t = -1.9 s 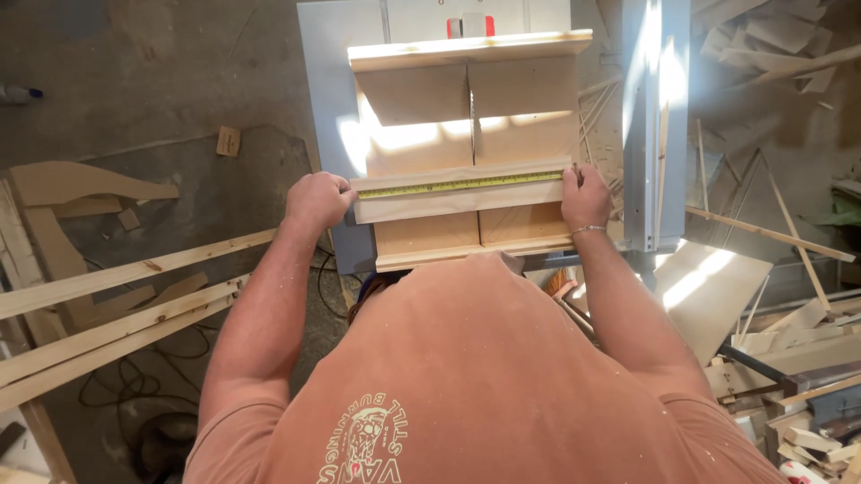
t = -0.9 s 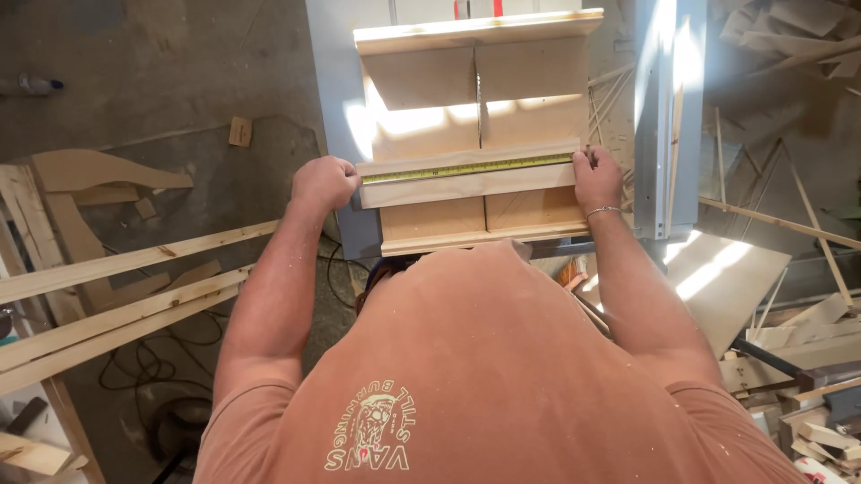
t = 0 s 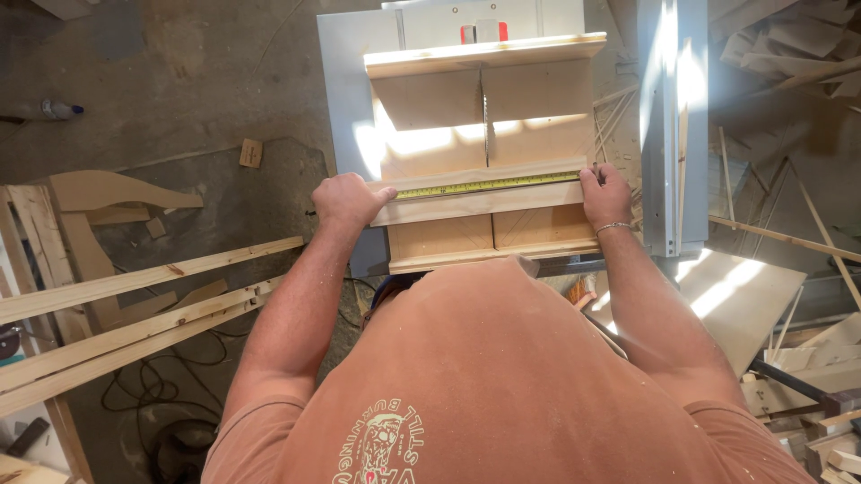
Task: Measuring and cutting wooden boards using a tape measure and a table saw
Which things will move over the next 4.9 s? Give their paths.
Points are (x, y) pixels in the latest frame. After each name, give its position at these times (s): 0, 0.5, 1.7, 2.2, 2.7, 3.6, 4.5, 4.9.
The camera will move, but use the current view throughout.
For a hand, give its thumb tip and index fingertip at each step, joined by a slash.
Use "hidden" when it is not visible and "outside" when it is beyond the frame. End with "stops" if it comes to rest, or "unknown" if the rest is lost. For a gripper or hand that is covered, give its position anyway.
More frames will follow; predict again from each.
red carpenter pencil: (599, 173) (595, 172) (596, 172) (595, 171) (593, 173) (596, 186) (586, 194) (581, 194)
right hand: (585, 172)/(586, 175) (585, 171)/(587, 177) (585, 170)/(586, 177) (585, 170)/(586, 178) (588, 174)/(587, 181) (577, 187)/(597, 173) (577, 190)/(577, 185) (571, 191)/(571, 183)

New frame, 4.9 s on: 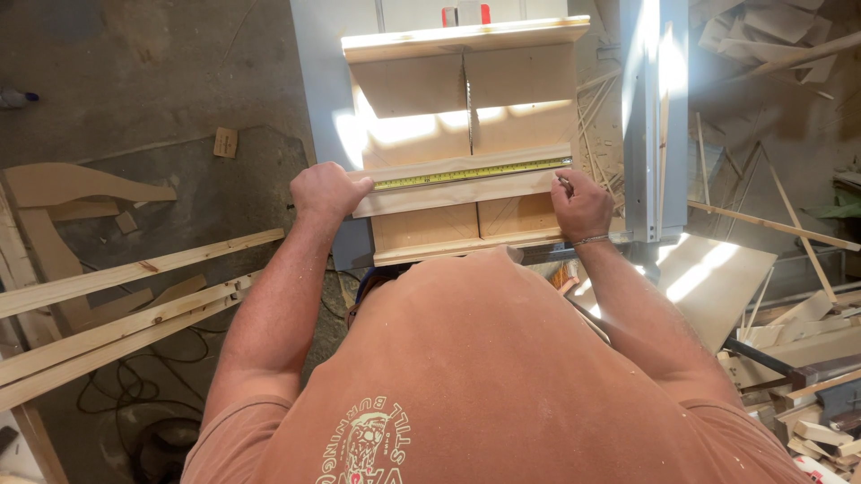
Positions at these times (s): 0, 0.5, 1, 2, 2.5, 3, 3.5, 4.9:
red carpenter pencil: (565, 183) (565, 184) (564, 184) (565, 183) (566, 183) (566, 184) (585, 161) (588, 149)
left hand: (372, 183)/(340, 194) (371, 182)/(339, 195) (372, 180)/(340, 196) (372, 183)/(339, 196) (371, 181)/(340, 195) (371, 183)/(340, 194) (357, 177)/(342, 189) (351, 188)/(362, 186)
right hand: (556, 180)/(555, 172) (555, 181)/(554, 173) (555, 180)/(554, 174) (555, 180)/(554, 174) (557, 180)/(555, 176) (557, 181)/(555, 177) (567, 167)/(574, 157) (564, 159)/(572, 157)

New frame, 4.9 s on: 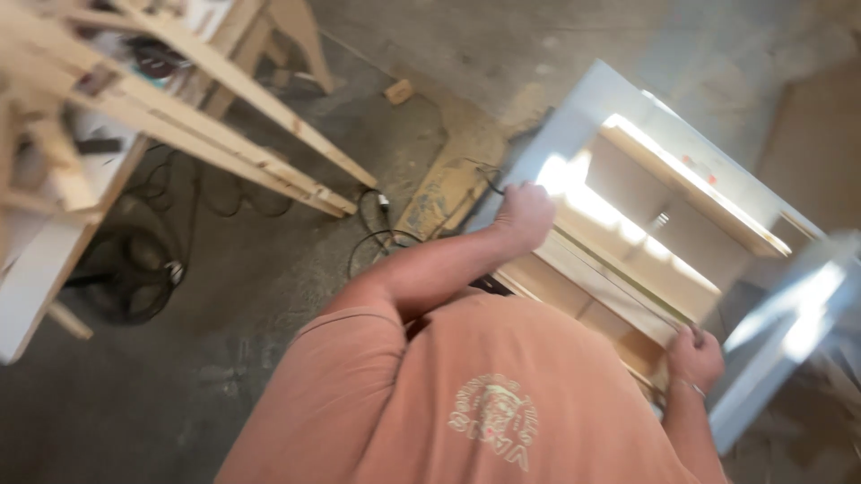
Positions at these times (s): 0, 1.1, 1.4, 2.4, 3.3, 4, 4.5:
yellow tape measure: (612, 273) (534, 269) (524, 273) (524, 273) (524, 273) (524, 273) hidden
red carpenter pencil: (697, 335) (675, 295) (668, 283) (668, 283) (668, 283) (668, 283) hidden
short wooden cross rail: (61, 161) (61, 161) (61, 161) outside (291, 219) (286, 241) (208, 286)
long wooden leg: (155, 128) (155, 128) (155, 128) (155, 128) outside (61, 223) (15, 356)
left hand: (538, 214)/(544, 220) (545, 294)/(549, 272) (402, 253)/(401, 248) outside (44, 109)/(26, 116) (107, 221)/(111, 210) (83, 340)/(84, 317)
right hand: (685, 328)/(686, 331) (658, 293)/(653, 272) (597, 276)/(603, 264) (296, 207)/(303, 200) (305, 255)/(311, 232) (311, 267)/(315, 243) (252, 306)/(245, 282)

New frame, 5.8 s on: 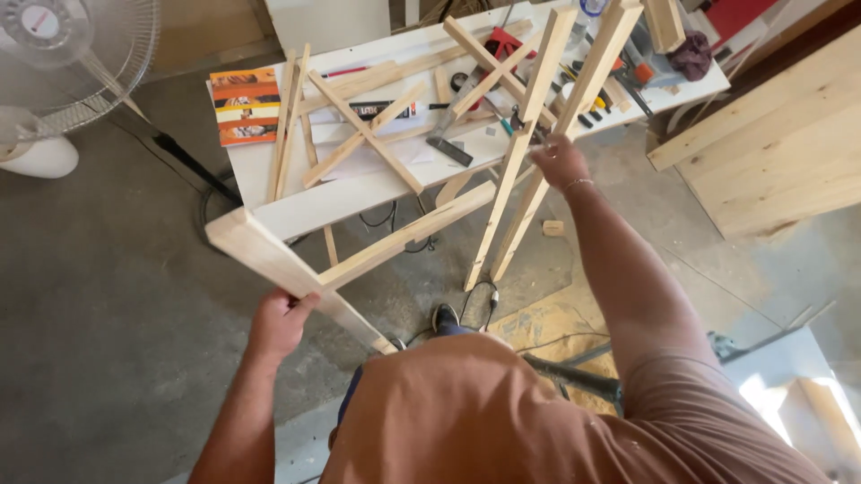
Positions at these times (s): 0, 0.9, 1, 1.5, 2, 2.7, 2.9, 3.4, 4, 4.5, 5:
short wooden cross rail: (408, 235) (410, 208) (411, 209) (406, 225) (409, 232) (407, 247) (405, 251) (418, 238) (458, 192) (461, 180) (458, 177)
long wooden leg: (299, 282) (300, 253) (299, 254) (292, 263) (296, 269) (294, 282) (292, 280) (309, 264) (358, 217) (365, 204) (361, 204)
long wooden leg: (521, 141) (491, 167) (491, 168) (497, 177) (507, 189) (498, 204) (500, 209) (516, 198) (535, 162) (531, 154) (528, 148)
left hand: (318, 297)/(309, 300) (325, 263)/(319, 264) (324, 264)/(319, 264) (318, 278)/(309, 275) (315, 283)/(307, 280) (317, 297)/(309, 293) (317, 295)/(306, 289) (333, 282)/(319, 282) (381, 228)/(364, 227) (390, 217)/(368, 218) (386, 218)/(366, 217)
right hand: (524, 157)/(538, 143) (495, 144)/(494, 155) (495, 146)/(494, 157) (502, 161)/(499, 178) (516, 176)/(509, 196) (502, 196)/(499, 213) (494, 228)/(487, 217) (508, 216)/(505, 212) (541, 174)/(536, 164) (541, 161)/(534, 149) (538, 155)/(530, 144)

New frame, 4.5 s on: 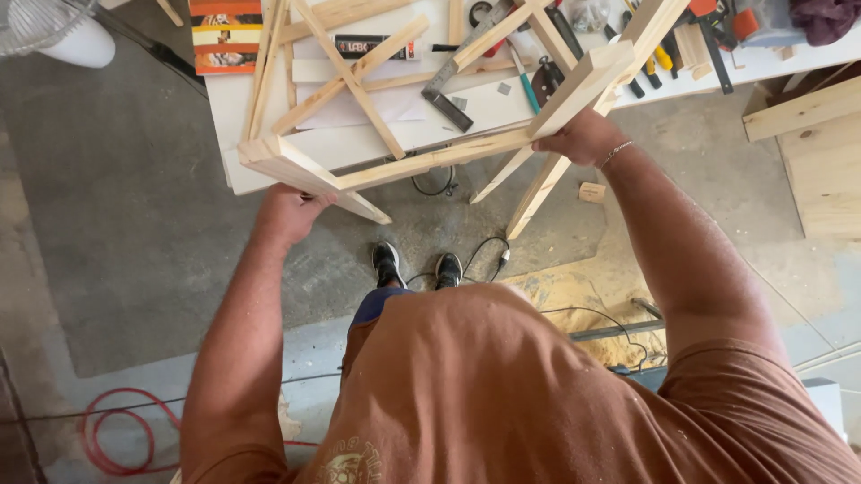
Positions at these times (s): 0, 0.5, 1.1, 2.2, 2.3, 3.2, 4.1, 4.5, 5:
long wooden leg: (309, 177) (305, 178) (307, 192) (310, 201) (310, 201) (313, 185) stops
long wooden leg: (552, 121) (546, 113) (542, 118) (536, 129) (536, 133) (542, 123) stops
left hand: (338, 195)/(321, 189) (335, 196)/(319, 188) (339, 205)/(322, 205) (421, 200)/(401, 169) (422, 204)/(402, 184) (427, 188)/(405, 178) (424, 189)/(405, 184) stops
right hand: (539, 147)/(537, 128) (535, 140)/(533, 122) (534, 144)/(532, 128) (535, 149)/(529, 134) (534, 151)/(530, 133) (446, 173)/(448, 154) (448, 176)/(458, 157) (447, 175)/(456, 155) (448, 176)/(451, 154)

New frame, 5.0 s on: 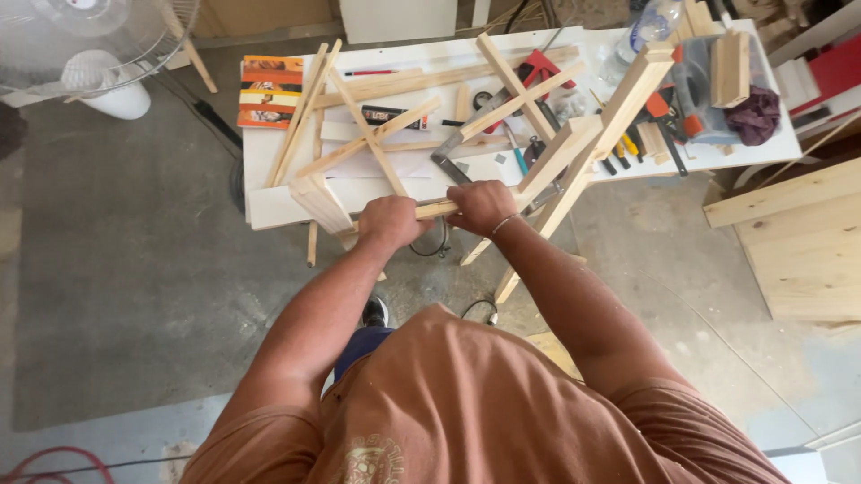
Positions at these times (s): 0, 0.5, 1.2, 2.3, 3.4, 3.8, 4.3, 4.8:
short wooden cross rail: (433, 210) (433, 209) (435, 207) (436, 205) (470, 190) (471, 188) (465, 189) (441, 194)
long wooden leg: (334, 218) (332, 218) (335, 215) (333, 213) (342, 212) (339, 203) (341, 197) (341, 212)
long wooden leg: (535, 181) (536, 182) (537, 181) (534, 180) (539, 163) (530, 186) (528, 188) (536, 165)
left hand: (436, 227)/(411, 222) (433, 226)/(411, 218) (435, 223)/(414, 218) (439, 222)/(413, 219) (449, 210)/(426, 198) (444, 210)/(424, 194) (440, 208)/(422, 190) (419, 289)/(400, 281)
right hand: (449, 221)/(453, 202) (450, 220)/(453, 202) (452, 218)/(457, 201) (450, 217)/(453, 199) (489, 432)/(491, 429) (435, 458)/(444, 453) (463, 448)/(477, 439) (523, 204)/(565, 172)

